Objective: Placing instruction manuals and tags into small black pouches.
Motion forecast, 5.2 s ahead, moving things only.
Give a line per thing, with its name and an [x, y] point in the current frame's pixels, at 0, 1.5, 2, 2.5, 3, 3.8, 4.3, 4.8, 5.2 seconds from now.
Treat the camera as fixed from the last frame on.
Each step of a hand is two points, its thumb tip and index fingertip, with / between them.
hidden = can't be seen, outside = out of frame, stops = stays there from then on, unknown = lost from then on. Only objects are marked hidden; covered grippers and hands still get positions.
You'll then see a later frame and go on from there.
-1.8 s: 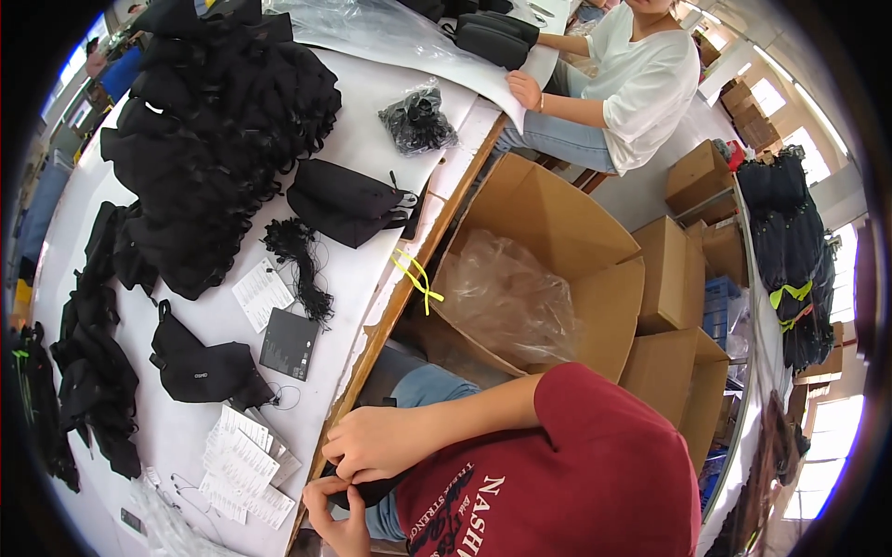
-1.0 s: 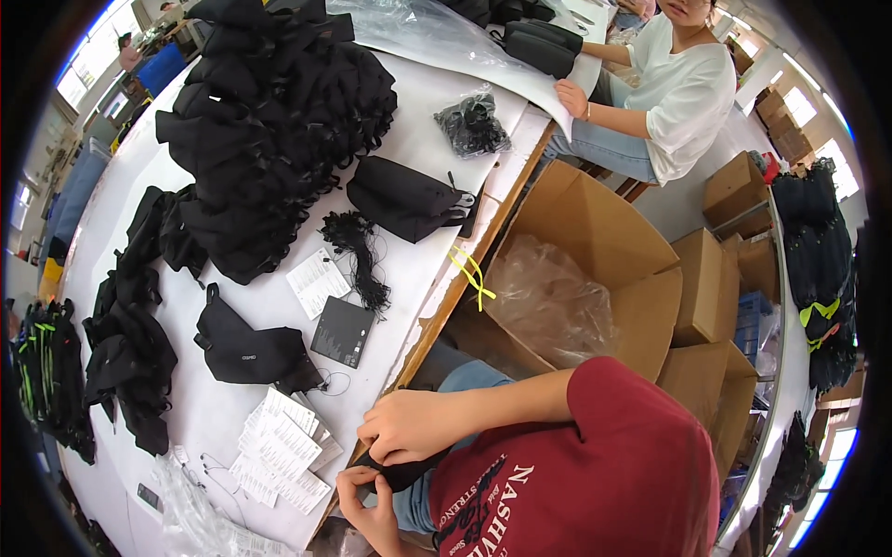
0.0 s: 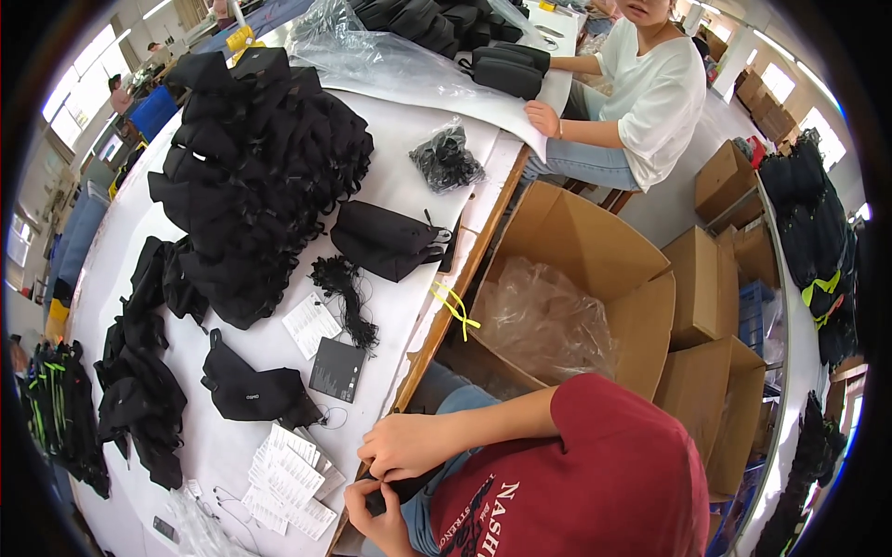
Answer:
black fabric pouch: [401, 490] [394, 491] [384, 490] [362, 478] [385, 495] [382, 494] [375, 497] [359, 494] [374, 500]
left hand: [385, 486]/[377, 489] [369, 496]/[366, 499] [365, 493]/[360, 494] [347, 506]/[343, 507] [365, 500]/[360, 503] [363, 499]/[359, 502] [360, 500]/[356, 503] [347, 507]/[345, 509] [354, 509]/[346, 509]
right hand: [390, 481]/[392, 472] [380, 482]/[376, 476] [377, 477]/[372, 472] [369, 462]/[367, 457] [375, 491]/[373, 486] stops

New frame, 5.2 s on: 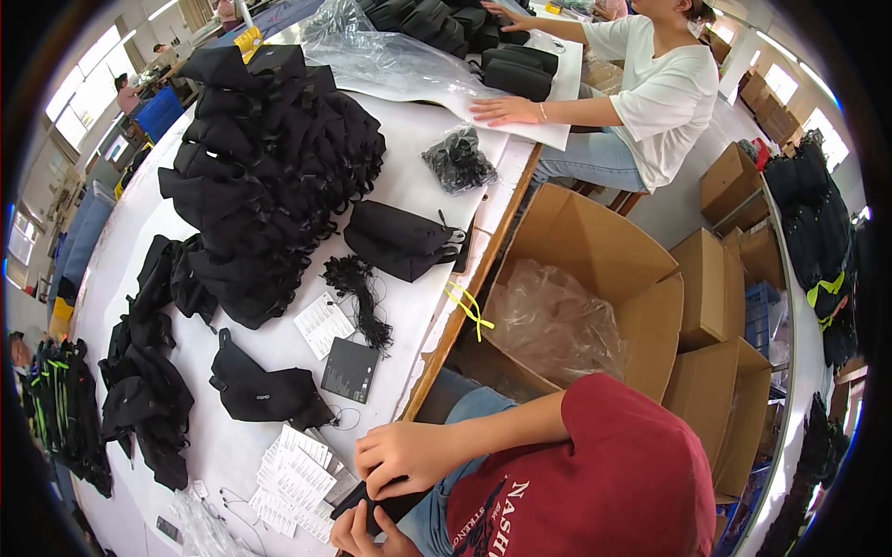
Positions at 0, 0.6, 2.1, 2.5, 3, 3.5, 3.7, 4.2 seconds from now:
black fabric pouch: [387, 501] [390, 504] [359, 477] [362, 484] stops
left hand: [367, 511]/[358, 511] [373, 506]/[371, 509] [379, 485]/[366, 485] [388, 496]/[374, 498] [393, 500]/[376, 502] stops
right hand: [382, 494]/[383, 489] [386, 498]/[383, 493] [394, 470]/[378, 468] [407, 486]/[385, 482] [410, 490]/[389, 483] [407, 498]/[389, 490] stops

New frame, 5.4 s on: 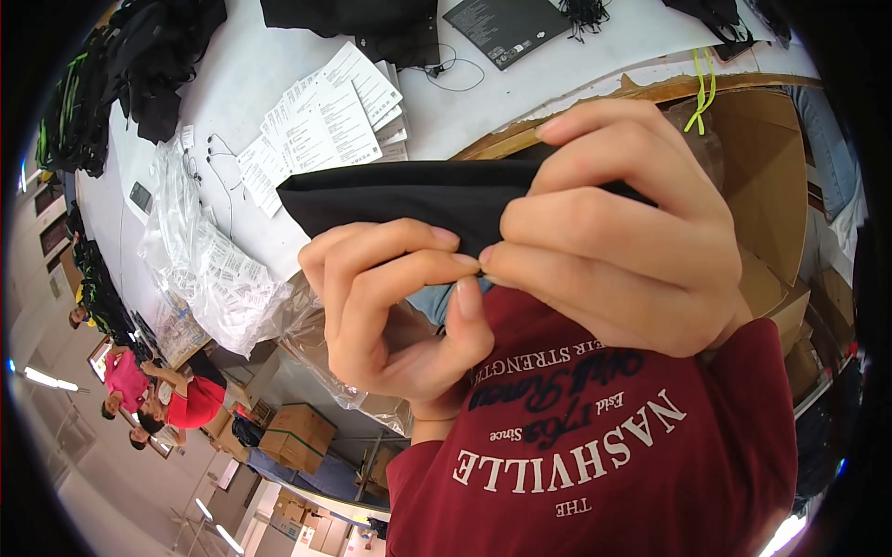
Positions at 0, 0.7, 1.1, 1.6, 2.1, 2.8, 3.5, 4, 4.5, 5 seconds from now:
black fabric pouch: [463, 206] [465, 214] [471, 222] [465, 223] [472, 214] stops
right hand: [540, 290]/[521, 248] [542, 291]/[521, 253] [529, 272]/[523, 243] [548, 314]/[545, 286] [544, 276]/[535, 237] [534, 285]/[518, 248] [529, 282]/[519, 249] [520, 278]/[518, 248] [531, 282]/[511, 243] [522, 273]/[511, 244]

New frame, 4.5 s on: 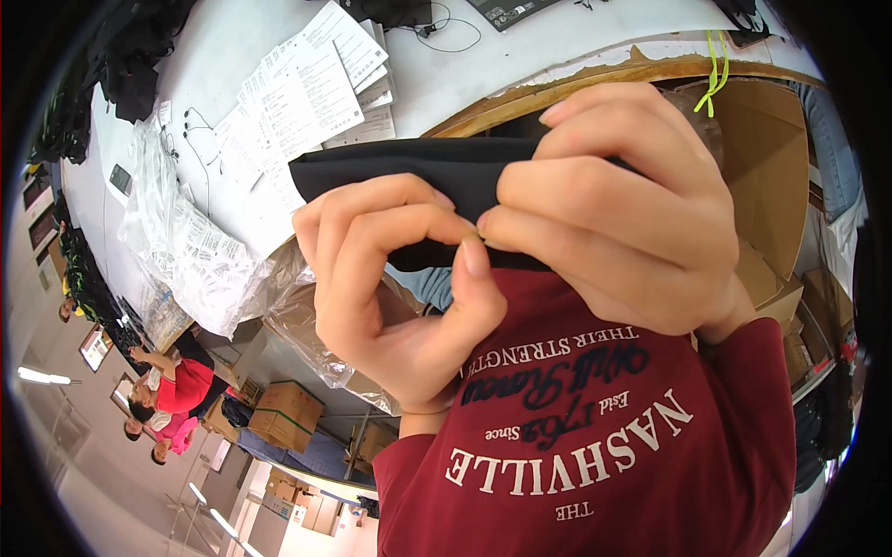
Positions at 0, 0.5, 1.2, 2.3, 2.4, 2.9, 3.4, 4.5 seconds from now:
black fabric pouch: [470, 188] [469, 188] [398, 193] [382, 232] [399, 205] [435, 269] [449, 263] [427, 264]
left hand: [484, 246]/[461, 232] [481, 244]/[454, 233] [365, 219]/[333, 171] [289, 263]/[284, 211] [247, 270]/[163, 309] [460, 307]/[397, 226] [467, 317]/[408, 232] [448, 324]/[396, 255]
right hand: [534, 264]/[513, 217] [524, 253]/[513, 218] [502, 206]/[468, 170] [505, 277]/[486, 229] [504, 242]/[490, 181] [521, 313]/[504, 250] [513, 328]/[502, 263] [508, 339]/[502, 271]

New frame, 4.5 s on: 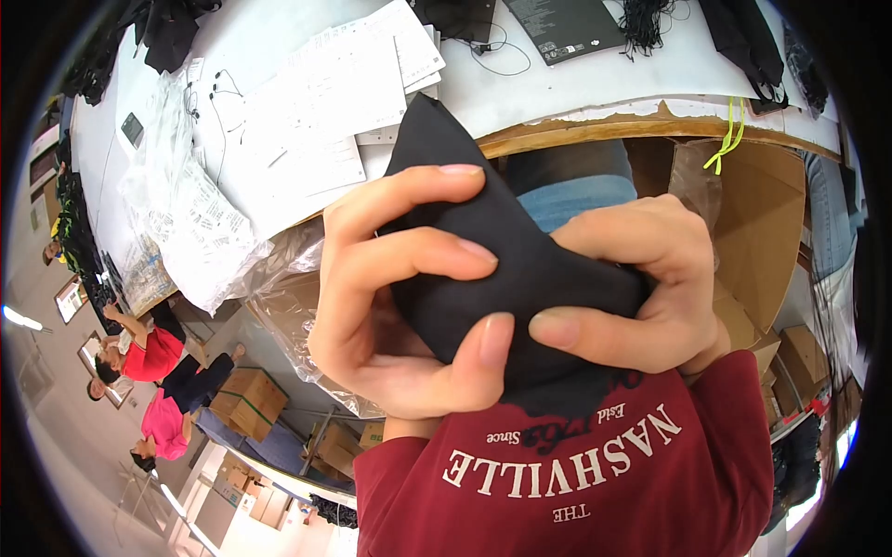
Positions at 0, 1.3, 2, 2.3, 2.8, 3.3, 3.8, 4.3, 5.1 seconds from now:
black fabric pouch: [509, 265] [457, 256] [168, 199] [162, 212] stops
black-and-white printed tag card: [348, 86] [348, 86] [348, 86] [348, 86] [342, 104] [321, 79] [286, 150] [313, 169] [419, 173]
thin black tag string: [500, 57] [500, 57] [500, 57] [500, 57] [500, 57] [500, 57] [500, 57] [457, 40] [477, 122]
left hand: [499, 322]/[464, 253] [364, 248]/[331, 212] [182, 218]/[171, 229] [299, 118]/[283, 107] [362, 106]/[333, 104] [346, 83]/[290, 92] [316, 148]/[292, 132] [388, 150]/[332, 125] [466, 164]/[446, 126]
right hand: [537, 344]/[540, 284] [616, 209]/[587, 125] [611, 146]/[597, 132] [567, 155]/[550, 142] [544, 76]/[547, 64] [598, 64]/[606, 64] [505, 62]/[514, 49] [469, 51]/[473, 41] [494, 124]/[499, 108]

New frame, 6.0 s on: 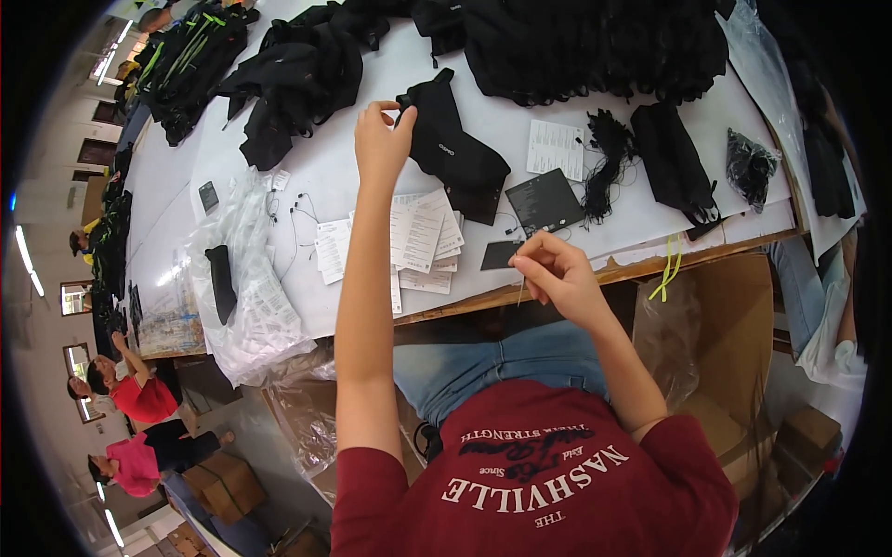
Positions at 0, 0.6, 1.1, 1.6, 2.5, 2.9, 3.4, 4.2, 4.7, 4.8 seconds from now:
black fabric pouch: [454, 153] [495, 175] [522, 231] [503, 246] [502, 275] [500, 282] [501, 288] [506, 291] [527, 294] [545, 312]
black-and-white printed tag card: [507, 259] [533, 211] [531, 297] [491, 319] [528, 324] [511, 345] [518, 329] [542, 336] [581, 368] [601, 366]
thin black tag string: [519, 259] [545, 229] hidden hidden [536, 320] [535, 342] [539, 361] [561, 371] hidden hidden
left hand: [410, 107]/[393, 110] [489, 153]/[477, 155] [523, 283]/[520, 277] [503, 306]/[497, 283] [486, 340]/[481, 331] [515, 348]/[512, 340] [529, 366]/[526, 359] [556, 370]/[552, 364] [571, 373]/[590, 359] [530, 336]/[561, 313]
right hand: [516, 262]/[517, 268] [552, 236]/[551, 238] [549, 260]/[551, 260] [518, 300]/[518, 290] [561, 313]/[559, 301] [560, 322]/[552, 296] [543, 363]/[549, 316] [577, 315]/[566, 307] [558, 308]/[556, 316] [561, 320]/[568, 320]

